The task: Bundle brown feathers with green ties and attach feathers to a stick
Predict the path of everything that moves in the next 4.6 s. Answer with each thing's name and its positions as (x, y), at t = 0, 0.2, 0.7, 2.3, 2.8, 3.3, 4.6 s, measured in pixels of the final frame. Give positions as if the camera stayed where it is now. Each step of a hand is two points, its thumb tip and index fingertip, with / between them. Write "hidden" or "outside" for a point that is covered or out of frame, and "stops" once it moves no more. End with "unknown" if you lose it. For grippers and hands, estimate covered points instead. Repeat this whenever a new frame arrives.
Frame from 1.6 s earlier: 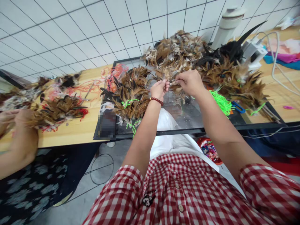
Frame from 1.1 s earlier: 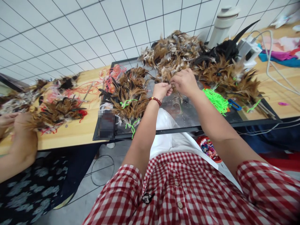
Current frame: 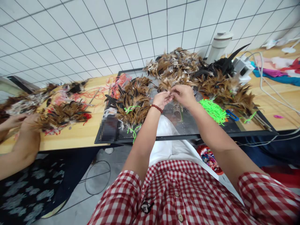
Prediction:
small bunch of brown feathers: (173, 98) (174, 99) (171, 96) (180, 101) (179, 98) (175, 97) (174, 94)
left hand: (171, 92)/(169, 93) (172, 93)/(170, 94) (168, 92)/(167, 90) (180, 96)/(177, 97) (177, 93)/(176, 95) (173, 87)/(173, 90) (175, 86)/(174, 86)
right hand: (173, 94)/(170, 94) (173, 94)/(170, 90) (171, 94)/(173, 88) (172, 93)/(179, 93) (172, 87)/(176, 90) (172, 91)/(173, 82) (168, 89)/(175, 96)

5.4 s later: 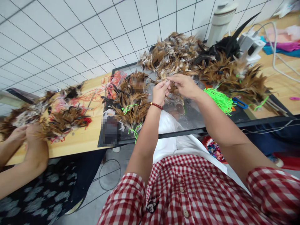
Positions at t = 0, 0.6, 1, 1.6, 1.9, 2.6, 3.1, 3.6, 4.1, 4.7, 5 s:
small bunch of brown feathers: (171, 89) (173, 90) (174, 90) (172, 90) (170, 87) (171, 89) (176, 90) (163, 83) (168, 85) (173, 92) (165, 86)
left hand: (170, 77)/(169, 83) (175, 82)/(172, 88) (178, 81)/(175, 81) (171, 76)/(172, 82) (168, 75)/(169, 80) (170, 75)/(172, 79) (179, 78)/(177, 86) (159, 72)/(162, 78) (166, 75)/(168, 81) (173, 79)/(173, 83) (162, 74)/(164, 81)
right hand: (171, 84)/(164, 81) (169, 83)/(169, 82) (170, 80)/(174, 83) (185, 98)/(181, 101) (175, 82)/(178, 84) (167, 83)/(172, 80) (171, 77)/(174, 81) (183, 87)/(189, 89) (176, 85)/(181, 90) (172, 88)/(176, 92) (176, 84)/(177, 82)

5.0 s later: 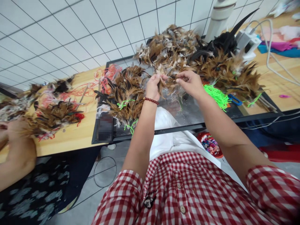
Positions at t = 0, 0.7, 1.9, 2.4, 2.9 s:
small bunch of brown feathers: (163, 82) (176, 86) (172, 85) (175, 89) (175, 88)
left hand: (160, 69)/(162, 76) (181, 78)/(177, 86) (171, 72)/(172, 78) (177, 75)/(178, 80) (179, 75)/(176, 83)
right hand: (173, 80)/(175, 78) (174, 72)/(177, 78) (170, 79)/(176, 82) (170, 82)/(179, 84) (170, 79)/(174, 79)

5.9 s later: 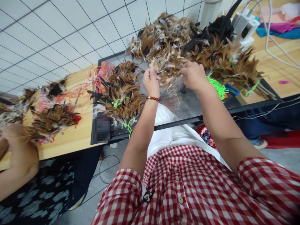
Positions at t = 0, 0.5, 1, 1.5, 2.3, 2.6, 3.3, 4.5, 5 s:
small bunch of brown feathers: (155, 70) (154, 73) (148, 75) (150, 75) (152, 75) (152, 75) (153, 76) (164, 81) (170, 81)
left hand: (149, 62)/(156, 68) (147, 63)/(155, 71) (139, 64)/(150, 73) (145, 68)/(153, 75) (148, 70)/(154, 75) (150, 71)/(155, 76) (152, 72)/(156, 76) (158, 67)/(163, 71) (167, 69)/(168, 77)
right hand: (175, 74)/(178, 77) (173, 66)/(173, 68) (177, 72)/(175, 73) (179, 76)/(173, 72) (167, 60)/(171, 65) unknown

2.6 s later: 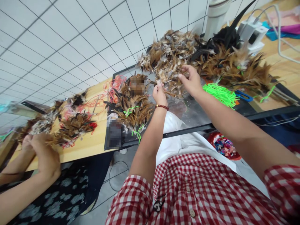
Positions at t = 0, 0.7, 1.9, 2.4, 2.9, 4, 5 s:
small bunch of brown feathers: (160, 85) (161, 86) (171, 90) (178, 90) (174, 88) (169, 84) (163, 85)
single brown feather: hidden hidden hidden hidden hidden (177, 80) (181, 71)
left hand: (158, 81)/(163, 85) (160, 82)/(164, 86) (166, 78)/(171, 81) (174, 79)/(176, 86) (165, 76)/(169, 82) (167, 76)/(169, 83) (159, 77)/(163, 83)

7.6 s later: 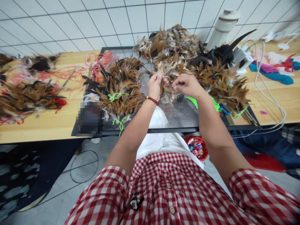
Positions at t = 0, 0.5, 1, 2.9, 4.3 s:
small bunch of brown feathers: (162, 76) (162, 76) (169, 82) (167, 84) (175, 87)
left hand: (163, 69)/(164, 78) (163, 69)/(164, 76) (169, 74)/(170, 77) (169, 74)/(168, 78) (178, 75)/(175, 85)
right hand: (170, 87)/(172, 87) (171, 79)/(174, 80) (167, 78)/(172, 79) (164, 78)/(172, 82) (174, 71)/(176, 77)

